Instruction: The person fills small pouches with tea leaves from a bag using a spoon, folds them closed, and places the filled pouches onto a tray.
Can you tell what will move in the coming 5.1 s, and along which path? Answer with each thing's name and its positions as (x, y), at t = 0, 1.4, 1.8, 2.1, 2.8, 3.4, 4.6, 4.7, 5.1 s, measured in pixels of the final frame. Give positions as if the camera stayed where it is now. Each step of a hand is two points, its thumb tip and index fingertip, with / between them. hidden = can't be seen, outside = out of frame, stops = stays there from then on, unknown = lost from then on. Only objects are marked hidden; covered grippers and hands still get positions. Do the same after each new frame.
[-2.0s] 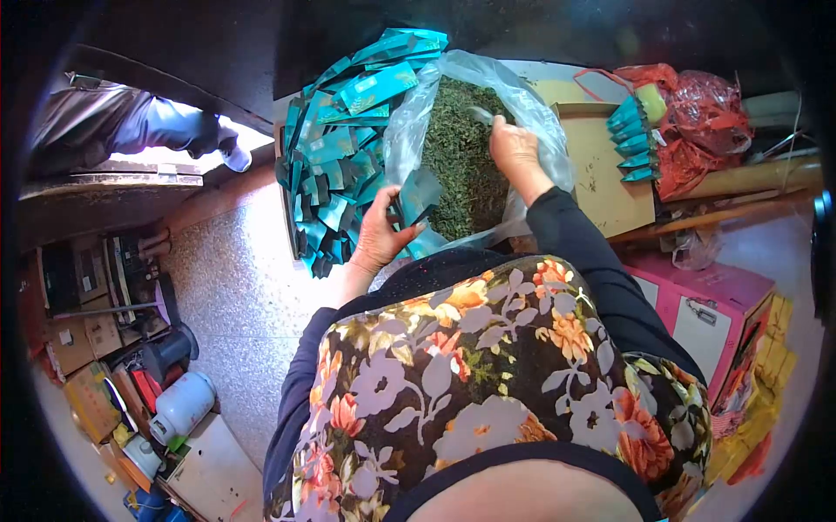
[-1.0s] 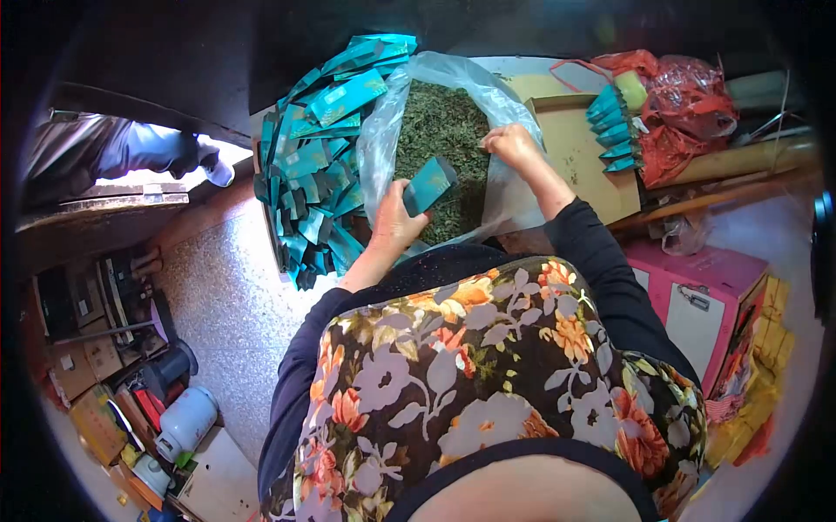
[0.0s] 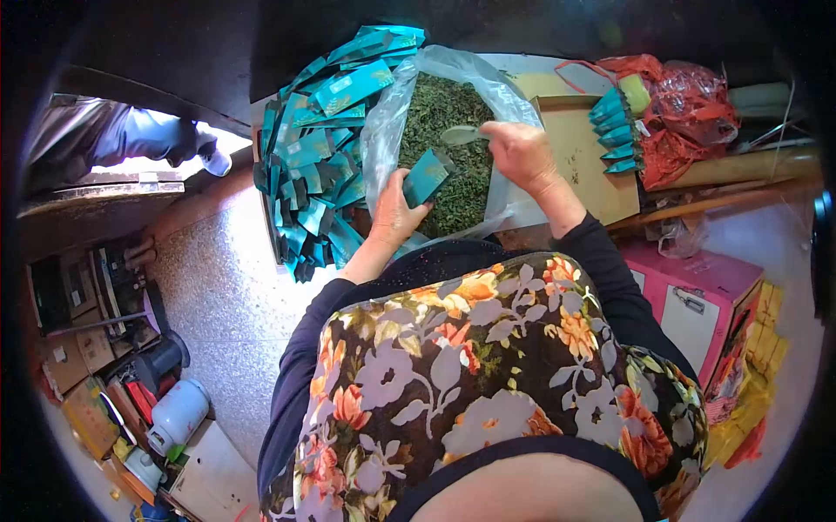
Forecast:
clear plastic spoon: (464, 134) (462, 139) (480, 137) (464, 145) (454, 148) (452, 141) stops
teal foil pouch: (426, 177) (430, 183) (432, 171) (435, 166) (424, 181) (424, 185) (434, 163) stops
left hand: (429, 205)/(408, 173) (432, 213)/(412, 178) (434, 200)/(414, 166) (437, 196)/(418, 157) (432, 206)/(409, 171) (431, 211)/(412, 178) (443, 187)/(418, 152) stops
right hand: (495, 136)/(485, 130) (478, 138)/(465, 135) (503, 133)/(488, 135) (480, 142)/(473, 140) (464, 154)/(467, 157) (467, 139)/(457, 140) (464, 154)/(463, 151) (471, 145)/(469, 144) (468, 153)/(465, 149)

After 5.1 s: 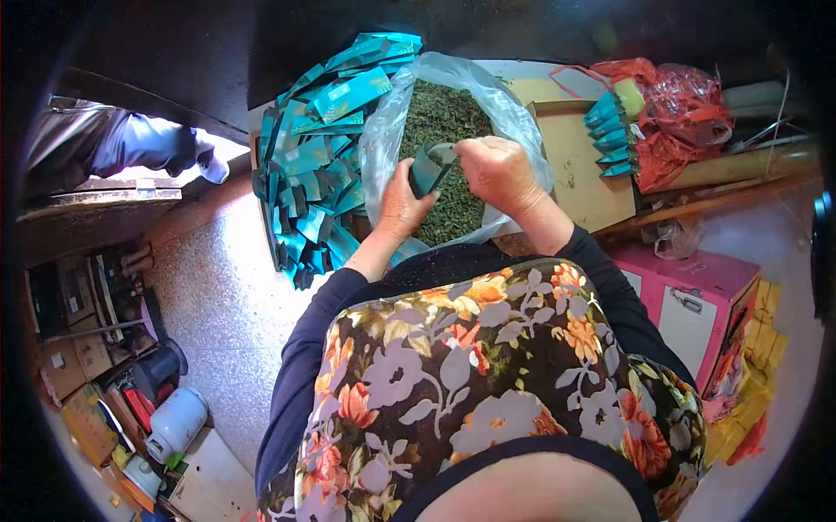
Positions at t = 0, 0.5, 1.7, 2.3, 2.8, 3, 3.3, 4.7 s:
clear plastic spoon: (444, 153) (459, 132) (446, 155) (465, 138) hidden hidden hidden (465, 181)
teal foil pouch: (430, 171) (421, 180) (431, 172) (423, 179) (428, 178) (426, 178) (424, 176) (457, 151)
left hand: (437, 195)/(413, 161) (432, 198)/(409, 165) (439, 196)/(415, 162) (434, 197)/(411, 165) (443, 198)/(419, 161) (442, 195)/(420, 158) (440, 194)/(421, 155) (450, 190)/(423, 146)
right hand: (464, 161)/(461, 157) (481, 130)/(475, 128) (472, 161)/(468, 159) (494, 140)/(489, 137) (454, 179)/(439, 165) (453, 181)/(436, 163) (449, 180)/(432, 162) (489, 151)/(489, 147)

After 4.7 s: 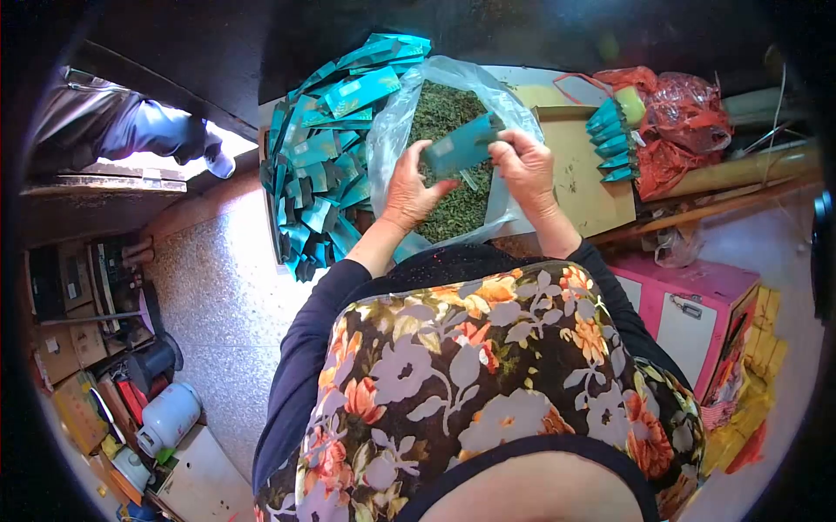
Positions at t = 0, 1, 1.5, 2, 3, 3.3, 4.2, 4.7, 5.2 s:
clear plastic spoon: (468, 180) hidden hidden (471, 183) (454, 166) stops
teal foil pouch: (461, 146) (471, 172) (465, 162) (469, 146) (633, 189) (626, 187) stops
left hand: (453, 185)/(428, 141) (484, 198)/(483, 164) (479, 186)/(475, 154) (474, 164)/(462, 136) (468, 193)/(467, 169) (470, 191)/(471, 171) (463, 193)/(464, 176) (467, 195)/(467, 181) unknown
right hand: (492, 145)/(492, 142) (504, 172)/(494, 155) (488, 172)/(477, 151) (494, 161)/(494, 150) (641, 196)/(640, 194) (636, 190)/(634, 188) (633, 194)/(638, 188) (633, 195)/(645, 187) (606, 144)/(609, 127)

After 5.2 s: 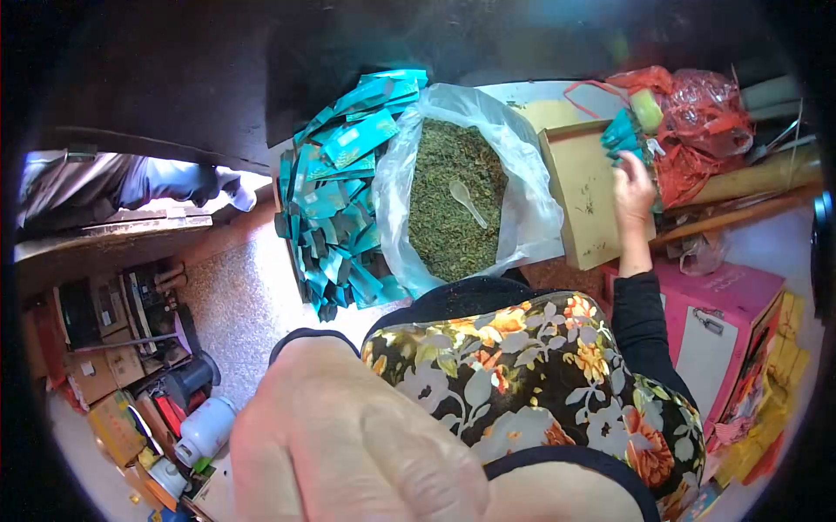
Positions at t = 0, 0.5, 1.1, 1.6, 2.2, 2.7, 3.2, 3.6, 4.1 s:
clear plastic spoon: (465, 200) (465, 200) (465, 200) (465, 200) (464, 197) (463, 196) (470, 172) (455, 166) hidden
teal foil pouch: (379, 91) (379, 91) (352, 99) (382, 157) (405, 253) (396, 255) (397, 257) (392, 263) (411, 256)
right hand: (620, 169)/(623, 151) (392, 104)/(385, 87) (380, 97)/(373, 98) (428, 143)/(419, 143) (440, 246)/(430, 241) (473, 214)/(481, 212) (481, 180)/(488, 184) (469, 178)/(470, 179) (462, 198)/(465, 202)

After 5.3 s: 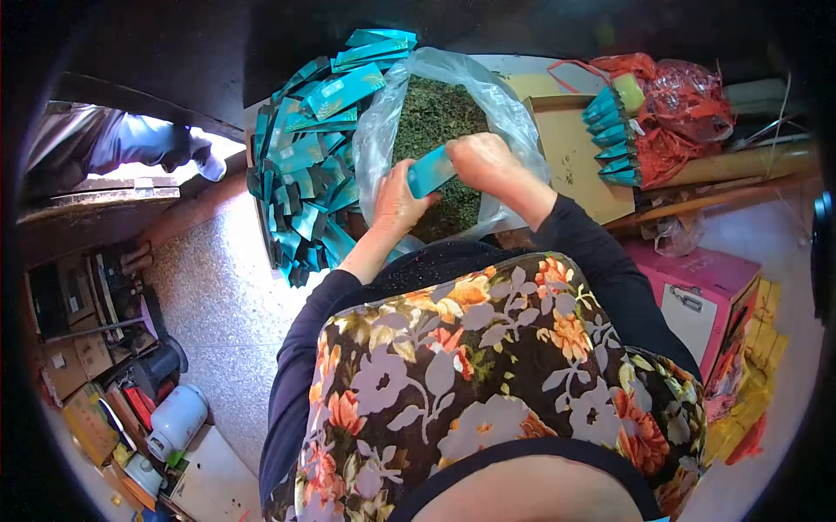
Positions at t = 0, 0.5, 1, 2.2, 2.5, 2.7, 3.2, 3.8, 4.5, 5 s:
clear plastic spoon: hidden (436, 144) (433, 168) (438, 150) (441, 143) (432, 134) (429, 161) (455, 140) (398, 171) (435, 146)
teal foil pouch: (430, 172) (414, 177) (412, 185) (423, 178) (414, 181) (412, 189) (410, 192) (423, 174) (423, 171) (409, 183)
left hand: (436, 197)/(414, 165) (427, 203)/(401, 170) (423, 212)/(396, 177) (434, 207)/(413, 174) (430, 206)/(405, 174) (426, 214)/(404, 180) (424, 219)/(402, 186) (434, 204)/(409, 174) (434, 200)/(414, 168) (427, 205)/(403, 176)
right hand: (461, 161)/(462, 162) (472, 137)/(463, 128) (442, 158)/(437, 162) (450, 166)/(443, 162) (471, 131)/(461, 126) (452, 132)/(451, 134) (441, 151)/(437, 154) (479, 131)/(469, 135) (447, 160)/(449, 159) (462, 135)/(463, 136)

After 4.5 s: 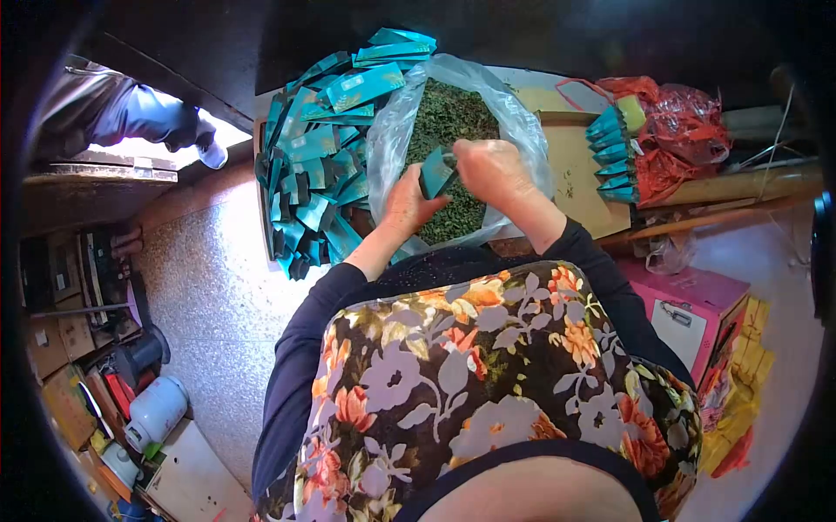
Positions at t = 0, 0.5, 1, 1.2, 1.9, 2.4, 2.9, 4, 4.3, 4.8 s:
clear plastic spoon: (449, 155) (464, 144) (451, 159) (466, 145) (464, 138) (458, 159) (471, 152) hidden hidden hidden
teal foil pouch: (436, 172) (422, 182) (419, 187) (426, 186) (436, 170) (437, 171) (430, 176) (428, 181) (422, 177) (419, 183)
left hand: (445, 201)/(427, 168) (438, 205)/(417, 175) (434, 212)/(413, 180) (439, 212)/(419, 180) (447, 196)/(425, 165) (447, 196)/(426, 163) (444, 196)/(426, 161) (445, 202)/(422, 160) (441, 199)/(427, 157) (431, 191)/(424, 161)
right hand: (466, 162)/(467, 161) (477, 141)/(477, 142) (461, 156)/(456, 161) (485, 147)/(474, 146) (486, 135)/(483, 134) (477, 151)/(479, 153) (490, 145)/(487, 144) (443, 181)/(441, 178) (441, 179)/(440, 180) (436, 190)/(430, 180)

